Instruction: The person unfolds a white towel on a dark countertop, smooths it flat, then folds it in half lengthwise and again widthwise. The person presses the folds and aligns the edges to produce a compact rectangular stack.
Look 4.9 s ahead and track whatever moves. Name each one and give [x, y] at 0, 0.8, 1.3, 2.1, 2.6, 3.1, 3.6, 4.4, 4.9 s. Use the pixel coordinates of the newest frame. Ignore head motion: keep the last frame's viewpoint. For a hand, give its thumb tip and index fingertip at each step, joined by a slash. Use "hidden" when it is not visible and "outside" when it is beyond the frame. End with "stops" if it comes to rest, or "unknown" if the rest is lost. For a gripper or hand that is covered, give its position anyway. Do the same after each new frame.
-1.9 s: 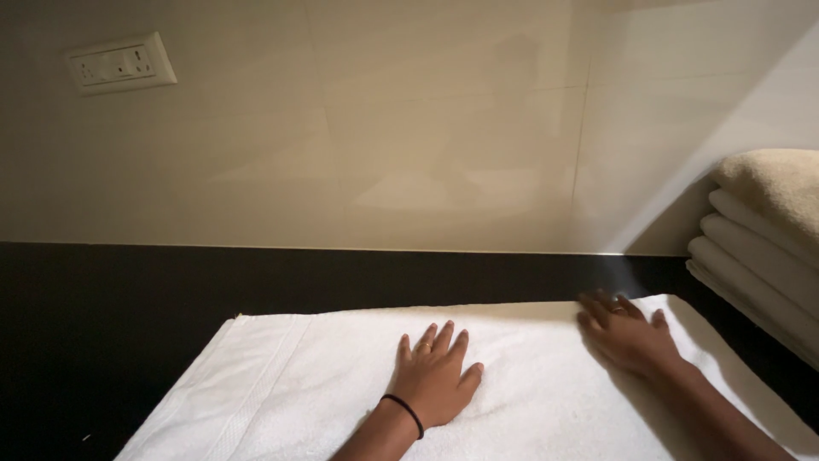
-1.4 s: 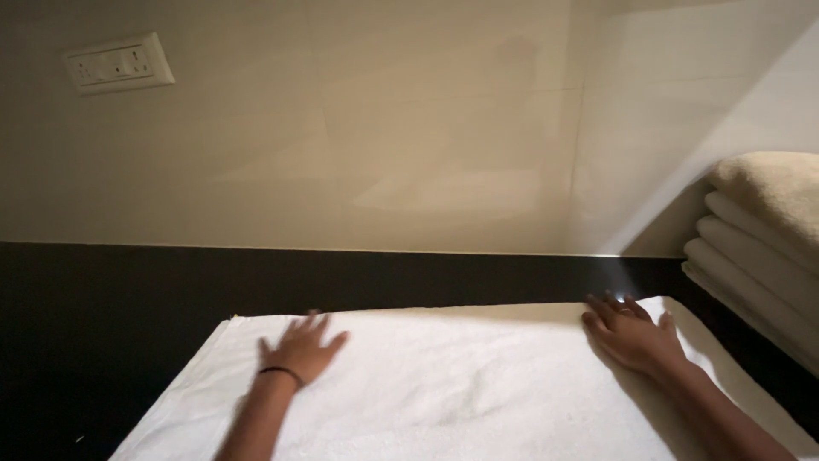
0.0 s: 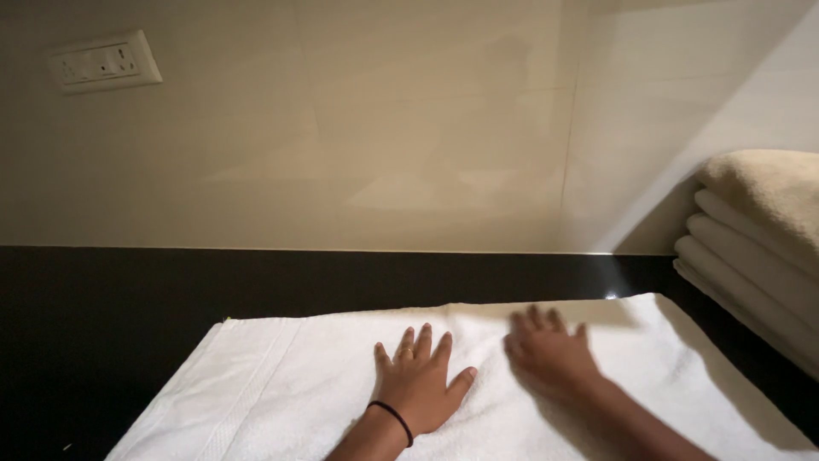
white towel: [458, 428] [458, 428] [458, 428] [468, 441] [445, 416] [450, 397] [457, 396] [438, 387] [438, 387]
left hand: [470, 374]/[444, 337] [467, 372]/[444, 334] [428, 392]/[409, 353] [369, 396]/[349, 363] [364, 329]/[347, 303] unknown
right hand: [510, 356]/[519, 318] [485, 360]/[485, 329] [601, 430]/[591, 380] [642, 416]/[624, 361] [602, 325]/[609, 292] [609, 325]/[589, 284] [595, 297]/[598, 268] [423, 412]/[414, 355] [522, 320]/[524, 289]

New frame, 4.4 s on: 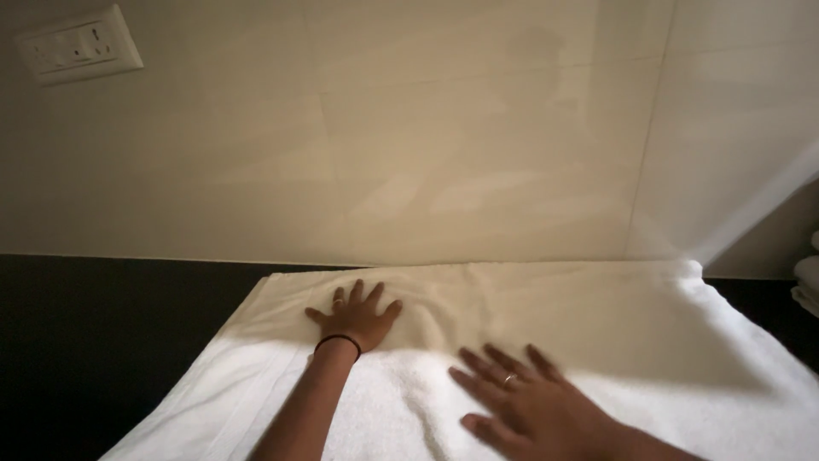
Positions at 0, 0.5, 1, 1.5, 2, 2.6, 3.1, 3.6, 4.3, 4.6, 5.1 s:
right hand: [468, 425]/[455, 366] [565, 333]/[564, 301] [612, 311]/[619, 280] [610, 315]/[618, 282] [613, 311]/[622, 281] [609, 311]/[619, 280] [609, 311]/[618, 280] [607, 311]/[618, 280] stops

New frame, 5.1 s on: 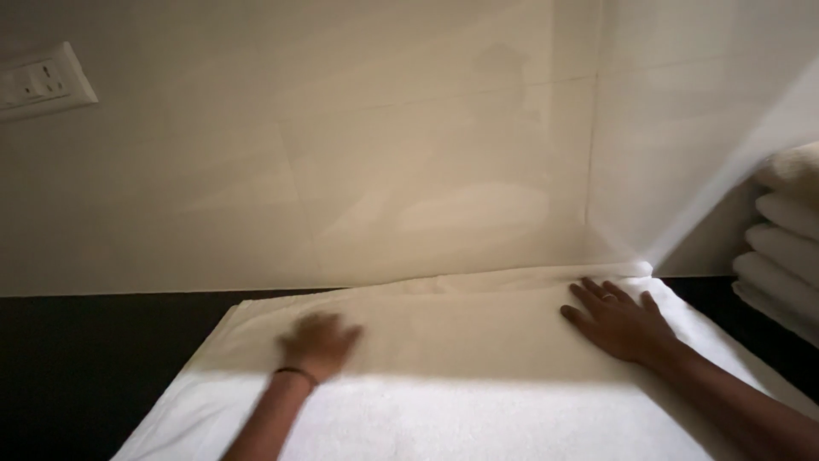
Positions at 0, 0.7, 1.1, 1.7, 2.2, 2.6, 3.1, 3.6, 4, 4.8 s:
left hand: [358, 330]/[334, 321] outside/[620, 417] [539, 409]/[528, 375] [421, 402]/[385, 369] [426, 416]/[398, 378] outside/[510, 413] [262, 401]/[207, 399] [501, 453]/[454, 401] [425, 412]/[405, 375] [394, 406]/[412, 374]
right hand: [568, 315]/[577, 285] [567, 321]/[585, 306] [558, 349]/[560, 337] [601, 382]/[606, 344] [603, 386]/[608, 345] [599, 379]/[607, 340] [599, 378]/[608, 340] [593, 378]/[601, 342] [596, 379]/[603, 343] [558, 407]/[562, 370]

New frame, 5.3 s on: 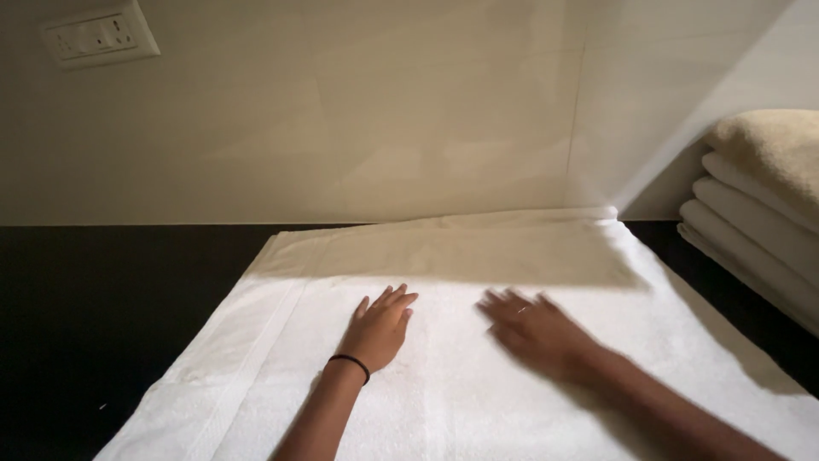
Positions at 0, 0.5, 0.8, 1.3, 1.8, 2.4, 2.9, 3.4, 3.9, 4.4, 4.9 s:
white towel: [443, 369] [443, 369] [443, 369] [443, 369] [443, 369] [443, 326] [442, 317] [436, 350] stops
left hand: [409, 315]/[411, 298] [396, 320]/[413, 300] [412, 316]/[403, 295] [413, 344]/[406, 320] [401, 447]/[372, 402] [363, 356]/[340, 325] [371, 312]/[354, 294] outside outside outside outside
right hand: [488, 331]/[478, 306] [562, 291]/[555, 274] [545, 308]/[550, 280] [530, 335]/[529, 311] [587, 441]/[581, 380] [573, 343]/[574, 303] [560, 296]/[562, 272] outside outside outside outside

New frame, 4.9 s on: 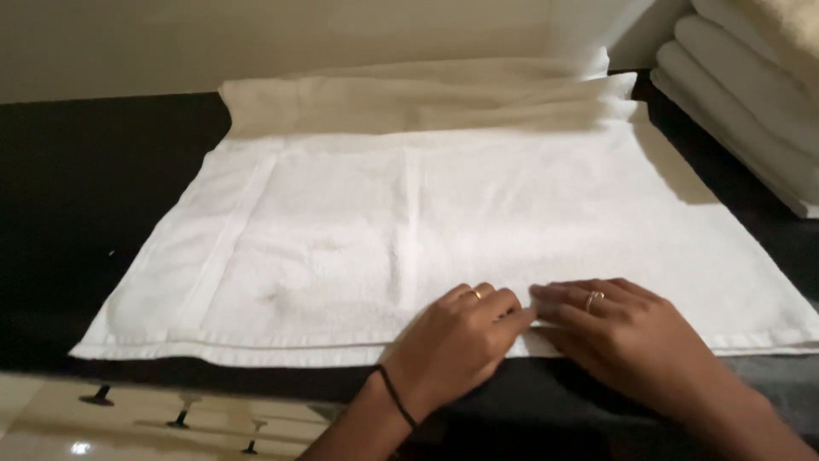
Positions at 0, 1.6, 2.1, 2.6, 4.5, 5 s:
white towel: [425, 192] [442, 181] [444, 179] [440, 188] hidden [430, 179]
left hand: [507, 333]/[518, 320] [184, 317]/[192, 275] [152, 329]/[168, 289] [234, 340]/[249, 298] unknown
right hand: [554, 344]/[537, 307] [765, 303]/[752, 258] unknown

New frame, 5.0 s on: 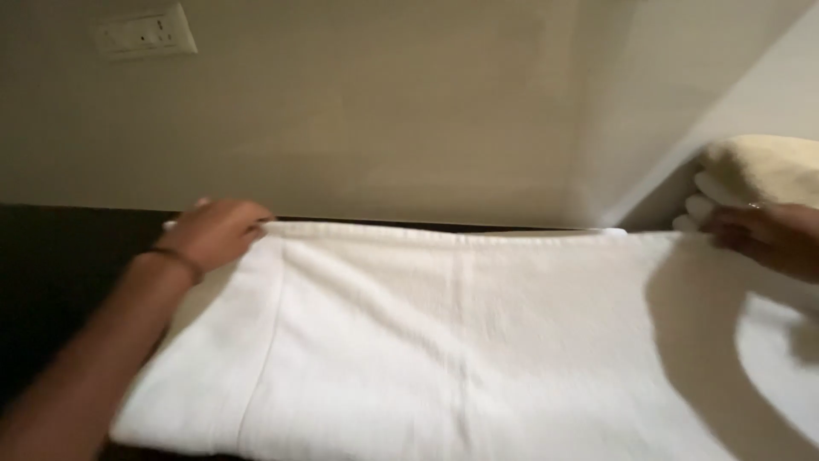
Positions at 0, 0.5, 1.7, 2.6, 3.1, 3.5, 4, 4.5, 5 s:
white towel: [461, 343] [445, 358] [451, 416] [440, 376] [457, 395] stops
left hand: [260, 238]/[266, 232] [360, 341]/[352, 313] [204, 365]/[176, 371] [226, 256]/[220, 255] [488, 328]/[467, 302] [485, 331]/[465, 304] [483, 337]/[457, 306] [504, 354]/[496, 328] [496, 351]/[472, 321]
right hand: [712, 257]/[702, 250] [629, 368]/[622, 332] unknown

